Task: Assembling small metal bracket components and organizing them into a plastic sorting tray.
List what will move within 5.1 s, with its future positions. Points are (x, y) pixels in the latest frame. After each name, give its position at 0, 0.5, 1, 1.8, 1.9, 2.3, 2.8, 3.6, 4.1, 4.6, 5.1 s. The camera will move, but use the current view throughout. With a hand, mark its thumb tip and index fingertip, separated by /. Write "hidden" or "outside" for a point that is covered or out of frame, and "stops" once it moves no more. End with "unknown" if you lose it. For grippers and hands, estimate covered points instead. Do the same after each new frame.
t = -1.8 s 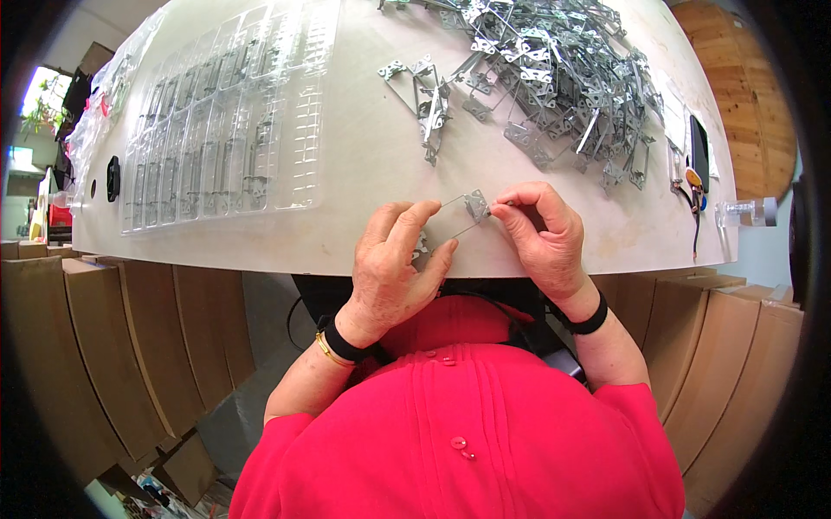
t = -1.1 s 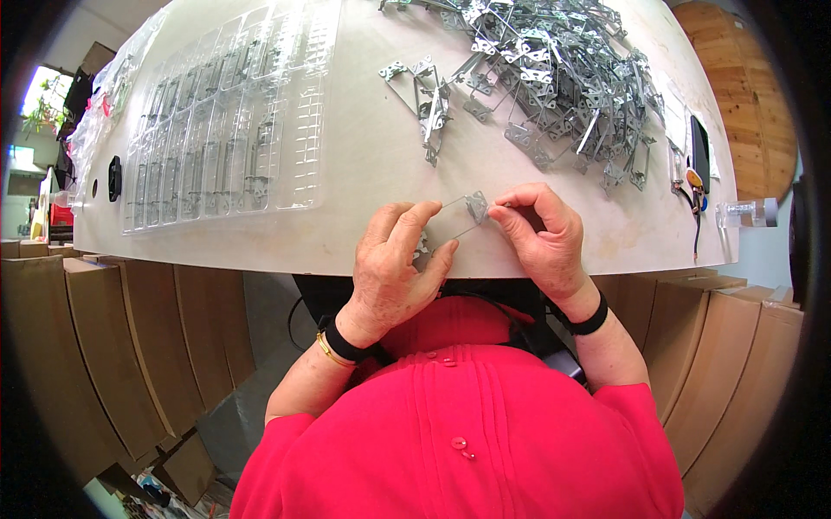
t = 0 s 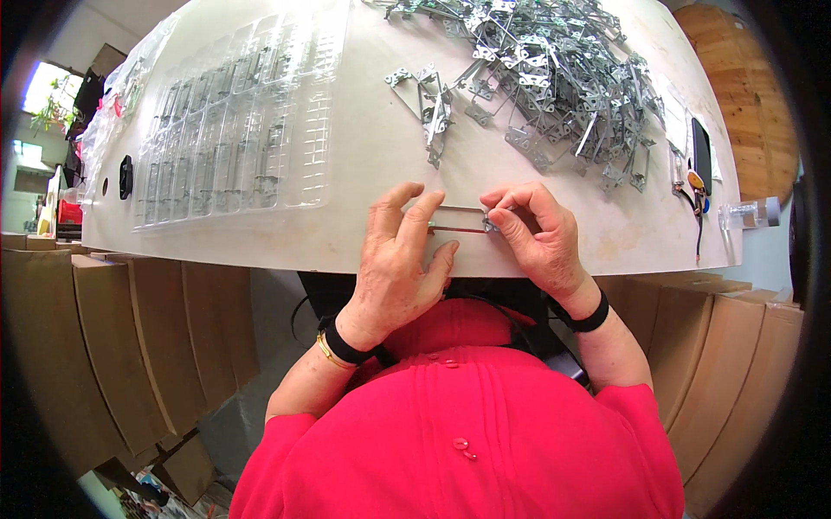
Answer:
metal hinge bracket with two thin arms: (458, 219) (459, 226) (466, 224) (455, 221) (456, 221) (458, 223) (470, 225) (475, 229) (474, 232) (478, 226) (481, 226)
left hand: (446, 243)/(441, 194) (445, 238)/(441, 212) (443, 224)/(441, 194) (458, 235)/(445, 195) (461, 239)/(445, 196) (447, 241)/(447, 193) (459, 252)/(461, 211) (460, 255)/(467, 213) stops
right hand: (494, 213)/(500, 207) (483, 225)/(493, 216) (489, 213)/(497, 205) (493, 210)/(491, 197) (494, 210)/(492, 197) (507, 202)/(515, 192) (505, 201)/(510, 191) (501, 202)/(506, 192) stops

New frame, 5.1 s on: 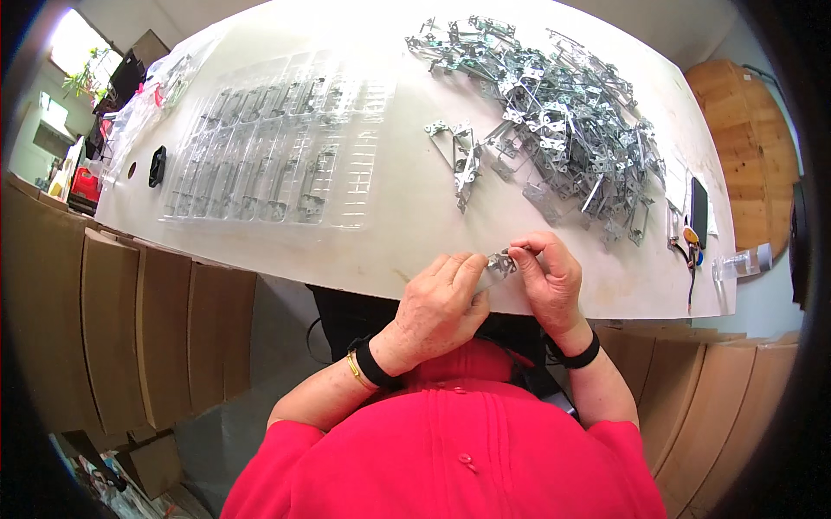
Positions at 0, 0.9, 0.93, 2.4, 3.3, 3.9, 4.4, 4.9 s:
metal hinge bracket with two thin arms: (495, 267) (497, 266) (496, 264) (499, 264) (479, 259) stops
left hand: (478, 292)/(484, 258) (479, 291)/(486, 258) (479, 291)/(486, 257) (486, 292)/(487, 257) (470, 280)/(468, 250) stops

